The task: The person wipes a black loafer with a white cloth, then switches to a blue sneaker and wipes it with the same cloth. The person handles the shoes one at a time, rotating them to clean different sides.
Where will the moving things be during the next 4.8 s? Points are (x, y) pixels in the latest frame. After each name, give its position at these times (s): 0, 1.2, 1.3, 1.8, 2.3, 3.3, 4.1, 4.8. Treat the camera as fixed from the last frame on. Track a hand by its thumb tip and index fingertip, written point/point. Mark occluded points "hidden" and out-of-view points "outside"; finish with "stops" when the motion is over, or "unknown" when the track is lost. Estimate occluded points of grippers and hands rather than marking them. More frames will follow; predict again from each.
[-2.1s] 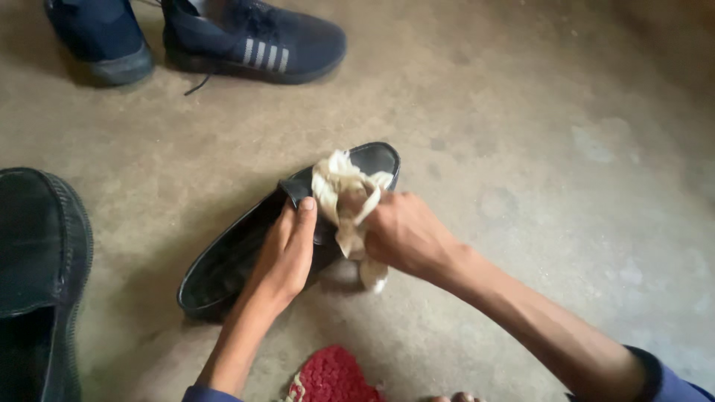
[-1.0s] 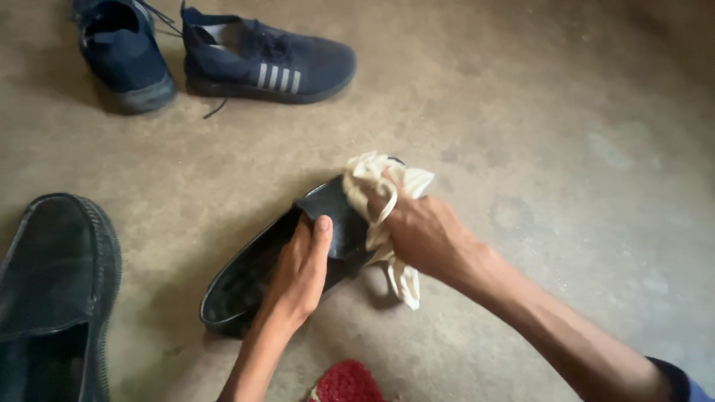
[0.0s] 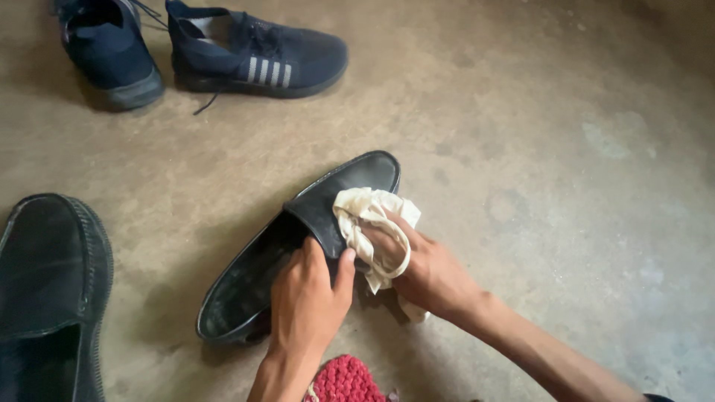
black leather loafer: (299, 243) (318, 259) (317, 260) (319, 258) (321, 249) (320, 249) (311, 255) (316, 255)
white cloth: (375, 229) (356, 177) (329, 207) (424, 287) (356, 259) (347, 284) (388, 271) (389, 242)
left hand: (354, 253)/(327, 255) (303, 259)/(284, 222) (293, 255)/(282, 221) (284, 256)/(272, 222) (285, 262)/(271, 226) (282, 278)/(270, 237) (278, 274)/(264, 232) (291, 278)/(270, 233)
right hand: (391, 270)/(366, 232) (357, 240)/(365, 167) (341, 281)/(337, 223) (449, 290)/(438, 289) (326, 345)/(324, 306) (359, 281)/(339, 256) (380, 335)/(371, 339) (360, 282)/(360, 232)

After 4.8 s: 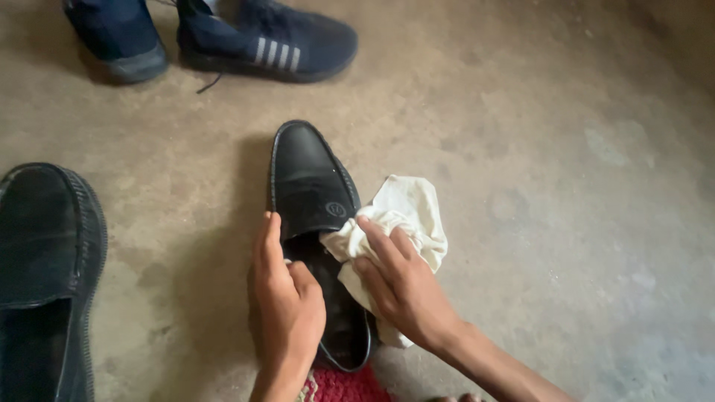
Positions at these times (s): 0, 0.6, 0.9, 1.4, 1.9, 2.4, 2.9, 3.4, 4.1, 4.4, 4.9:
black leather loafer: (318, 243) (301, 219) (288, 216) (360, 231) (338, 192) (330, 194) (337, 188) (363, 231) (361, 232) (371, 236) (365, 231)
white cloth: (393, 234) (401, 245) (407, 248) (421, 266) (434, 184) (356, 220) (428, 181) (423, 273) (402, 196) (414, 202) (411, 264)
left hand: (292, 266)/(273, 219) (329, 286)/(313, 258) (302, 279)/(299, 256) (333, 273)/(346, 242) (302, 214)/(296, 163) (297, 263)/(232, 229) (271, 260)/(225, 232) (242, 280)/(212, 238) (258, 265)/(253, 244) (297, 277)/(308, 258) (375, 272)/(362, 264)
right hand: (362, 273)/(364, 223) (389, 272)/(410, 238) (370, 296)/(389, 255) (410, 272)/(426, 242) (446, 184)/(463, 153) (337, 271)/(311, 236) (442, 178)/(428, 141) (434, 262)/(412, 248) (408, 200)/(406, 156) (406, 235)/(408, 178) (442, 260)/(414, 243)

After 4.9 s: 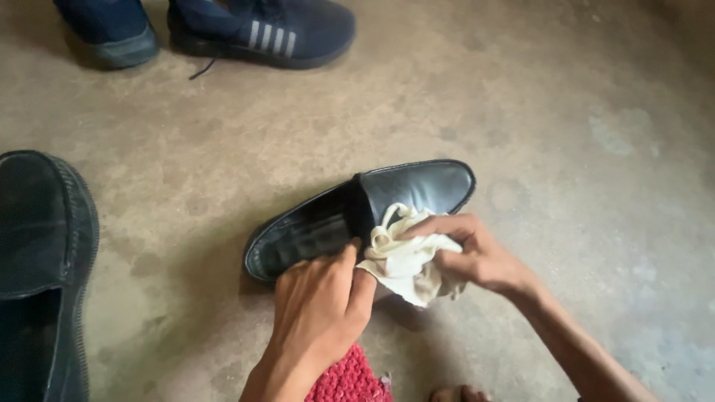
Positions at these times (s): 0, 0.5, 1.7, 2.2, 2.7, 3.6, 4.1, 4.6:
black leather loafer: (361, 221) (364, 225) (359, 224) (361, 221) (341, 226) (320, 248) (328, 257) (336, 262)
white cloth: (409, 255) (423, 181) (449, 184) (426, 167) (364, 191) (289, 226) (357, 224) (434, 221)
left hand: (371, 264)/(358, 255) (367, 221)/(354, 241) (350, 238)/(348, 238) (371, 225)/(350, 211) (262, 203)/(349, 182) (254, 276)/(284, 238) (274, 275)/(303, 244) (296, 281)/(320, 256)
right hand: (441, 251)/(412, 233) (427, 207)/(441, 151) (513, 182)/(510, 161) (412, 214)/(425, 160) (378, 220)/(384, 167) (294, 271)/(286, 235) (354, 278)/(351, 228) (440, 237)/(442, 202)

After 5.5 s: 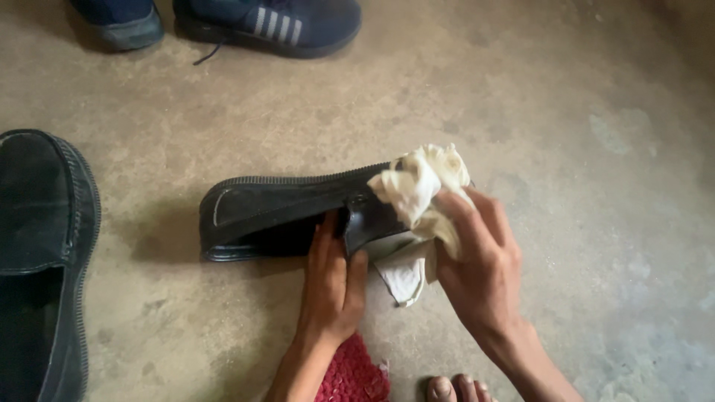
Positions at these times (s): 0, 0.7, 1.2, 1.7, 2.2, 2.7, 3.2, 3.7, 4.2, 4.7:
white cloth: (422, 201) (437, 185) (408, 192) (341, 204) (420, 183) (381, 190) (379, 188) (452, 185) (346, 202) (419, 187)
left hand: (362, 251)/(349, 210) (354, 249)/(342, 220) (356, 252)/(344, 225) (351, 253)/(353, 232) (356, 250)/(347, 224) (356, 252)/(347, 227) (350, 255)/(342, 235) (353, 250)/(341, 221) (348, 255)/(347, 231) (351, 252)/(341, 230)
right hand: (433, 234)/(439, 193) (451, 217)/(457, 174) (422, 229)/(423, 189) (367, 253)/(354, 211) (427, 220)/(426, 181) (415, 228)/(403, 194) (388, 240)/(382, 199) (470, 224)/(476, 183) (368, 253)/(360, 207) (407, 243)/(414, 194)

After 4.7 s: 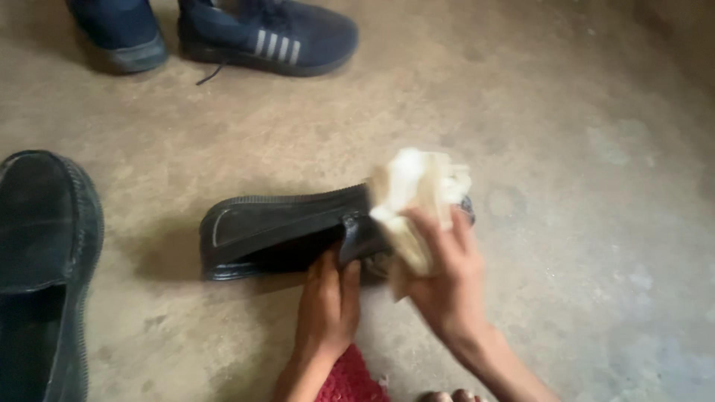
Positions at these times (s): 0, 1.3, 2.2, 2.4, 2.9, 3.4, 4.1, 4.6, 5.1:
black leather loafer: (335, 229) (333, 204) (309, 218) stops
white cloth: (413, 201) (386, 206) (356, 201) (408, 178) (359, 207) (388, 197) (391, 199) (409, 192) (388, 203)
left hand: (350, 265)/(341, 244) (345, 201)/(330, 217) (328, 206)/(332, 206) (328, 210)/(329, 223) (325, 209)/(329, 205) (327, 209)/(324, 220) stops
right hand: (404, 256)/(409, 208) (388, 251)/(380, 216) (372, 254)/(356, 217) (415, 224)/(403, 181) (371, 260)/(357, 222) (388, 252)/(377, 209) (391, 249)/(378, 210) (411, 242)/(408, 200) (396, 276)/(387, 214)

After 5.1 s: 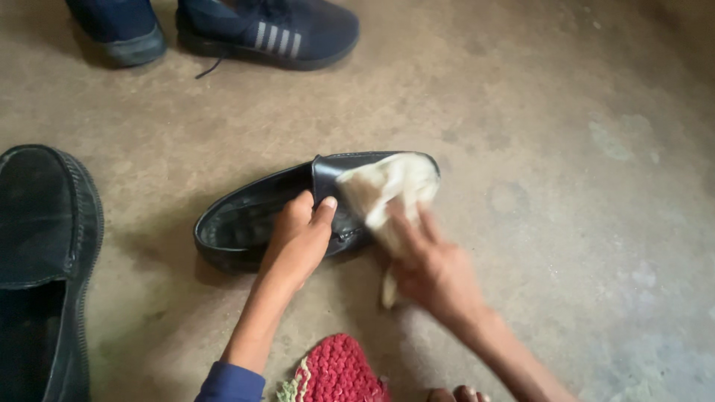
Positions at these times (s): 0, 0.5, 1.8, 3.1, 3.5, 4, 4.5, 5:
black leather loafer: (315, 208) (314, 211) (323, 215) (323, 238) stops
white cloth: (391, 195) (414, 203) (434, 208) (429, 203) (390, 224) (402, 213) (421, 199) (381, 222)
left hand: (331, 201)/(330, 209) (333, 199)/(325, 220) (353, 227)/(336, 212) (343, 204)/(327, 216) (334, 200)/(323, 215) (335, 203)/(325, 215) (331, 200)/(324, 214) (326, 205)/(320, 212)
right hand: (398, 269)/(390, 207) (405, 272)/(408, 212) (426, 256)/(433, 220) (419, 252)/(425, 190) (396, 275)/(394, 201) (393, 280)/(387, 203) (408, 239)/(408, 163) (371, 287)/(359, 243)

